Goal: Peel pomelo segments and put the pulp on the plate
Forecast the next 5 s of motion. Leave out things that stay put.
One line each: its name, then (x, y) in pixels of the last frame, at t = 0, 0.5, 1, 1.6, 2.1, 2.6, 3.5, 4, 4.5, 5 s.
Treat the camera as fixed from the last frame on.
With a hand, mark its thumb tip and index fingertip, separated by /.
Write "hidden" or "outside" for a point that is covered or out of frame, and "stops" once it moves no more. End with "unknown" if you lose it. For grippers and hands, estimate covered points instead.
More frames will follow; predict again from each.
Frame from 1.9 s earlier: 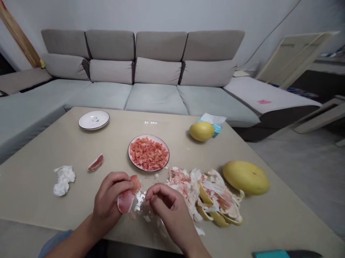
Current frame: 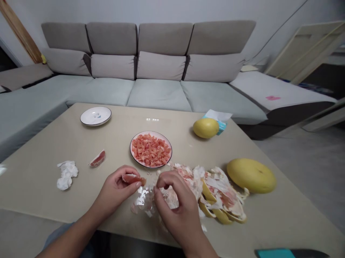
pink pomelo segment: (134, 179) (136, 184) (138, 186) (139, 184) (140, 189) (144, 196) (136, 198) stops
left hand: (141, 181)/(138, 177) (142, 187)/(143, 184) (142, 192)/(144, 189) (145, 190)/(144, 181) (145, 193)/(148, 180) (148, 204)/(154, 184) (142, 203)/(141, 201) (145, 209)/(146, 203) (146, 207)/(146, 200) (146, 205)/(145, 199)
right hand: (160, 186)/(160, 193) (151, 189)/(147, 186) (154, 189)/(149, 188) (156, 190)/(153, 195) (161, 197)/(157, 198) (157, 203)/(152, 200) (151, 208)/(145, 209) (150, 211)/(144, 212) stops

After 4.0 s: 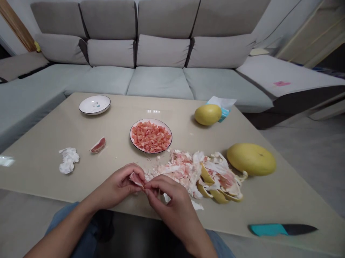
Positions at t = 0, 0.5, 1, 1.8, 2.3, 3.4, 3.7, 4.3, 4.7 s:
left hand: (144, 187)/(145, 182) (145, 186)/(145, 180) (145, 184)/(144, 179) (144, 185)/(143, 186) (141, 177)/(139, 169) (145, 181)/(142, 172) (146, 185)/(143, 174) (145, 185)/(146, 168) (139, 180)/(146, 165)
right hand: (149, 189)/(143, 190) (149, 189)/(141, 189) (148, 189)/(143, 188) (150, 191)/(148, 193) (159, 184)/(155, 184) (150, 182)/(146, 182) (149, 184)/(145, 188) (150, 185)/(146, 190) (156, 179)/(154, 194)

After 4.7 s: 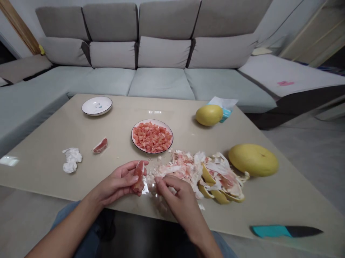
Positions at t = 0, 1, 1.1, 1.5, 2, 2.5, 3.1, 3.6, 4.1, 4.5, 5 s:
left hand: (141, 179)/(147, 165) (142, 175)/(140, 168) (141, 173)/(140, 168) (143, 174)/(141, 165) (149, 185)/(147, 181) (146, 186)/(148, 184) (146, 187)/(149, 185) (148, 184)/(147, 181) (148, 183)/(146, 179) (145, 178)/(142, 177) (145, 178)/(145, 172)
right hand: (157, 179)/(155, 193) (161, 178)/(162, 189) (162, 185)/(157, 181) (158, 180)/(155, 168) (150, 184)/(148, 185) (149, 186)/(148, 184) (152, 189)/(149, 188) (150, 186)/(151, 185) (152, 177)/(151, 175) (153, 178)/(151, 176) (158, 173)/(156, 170)

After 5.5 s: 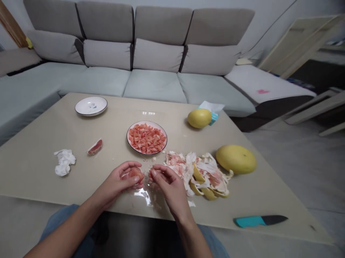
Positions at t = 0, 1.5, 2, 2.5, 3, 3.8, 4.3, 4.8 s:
pink pomelo segment: (134, 175) (136, 174) (135, 177) (134, 175) (134, 175) (127, 170) (132, 184) (129, 175)
left hand: (141, 176)/(141, 166) (143, 177)/(140, 172) (143, 179)/(144, 179) (140, 175)/(138, 172) (137, 171)/(135, 169) (133, 168)/(131, 166) (139, 172)/(140, 177) (141, 176)/(140, 173)
right hand: (152, 171)/(153, 168) (146, 176)/(144, 170) (147, 180)/(144, 180) (145, 173)/(146, 172) (146, 169)/(144, 172) (144, 175)/(145, 170) (142, 178)/(142, 166) (141, 175)/(141, 171)

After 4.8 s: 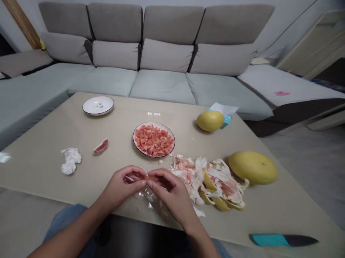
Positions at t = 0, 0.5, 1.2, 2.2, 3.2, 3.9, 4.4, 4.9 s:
pink pomelo segment: (135, 179) (141, 181) (142, 179) (135, 177) (139, 181) (139, 187) stops
left hand: (148, 181)/(146, 177) (148, 180)/(147, 177) (147, 177)/(148, 174) (146, 177)/(144, 174) (143, 171)/(142, 171) stops
right hand: (148, 180)/(147, 175) (151, 178)/(149, 174) (151, 173)/(150, 170) (148, 177)/(147, 174) (152, 172)/(151, 169) (147, 179)/(144, 179) (147, 178)/(147, 177) (152, 175)/(149, 174)

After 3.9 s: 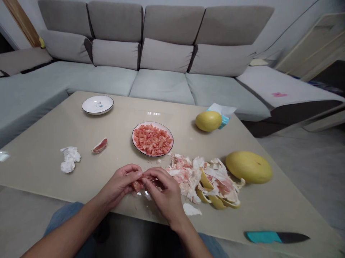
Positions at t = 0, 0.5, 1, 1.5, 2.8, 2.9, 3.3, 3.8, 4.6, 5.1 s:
pink pomelo segment: (137, 185) (139, 185) (137, 186) (137, 186) (138, 184) (139, 184) (141, 188) (137, 181) (130, 160) (144, 145)
left hand: (143, 171)/(141, 175) (143, 173)/(144, 176) (142, 172)/(146, 178) (143, 174)/(149, 174) (143, 172)/(145, 173) (145, 173)/(146, 173) (149, 181)/(150, 173) (149, 183)/(148, 179) (140, 156)/(139, 154) (151, 148)/(149, 145)
right hand: (145, 177)/(142, 177) (145, 176)/(145, 175) (149, 174)/(147, 173) (155, 171)/(154, 169) (151, 180)/(147, 176) (151, 180)/(147, 177) (152, 179)/(150, 183) (153, 181)/(151, 186) (161, 171)/(159, 165) (158, 171)/(155, 168)

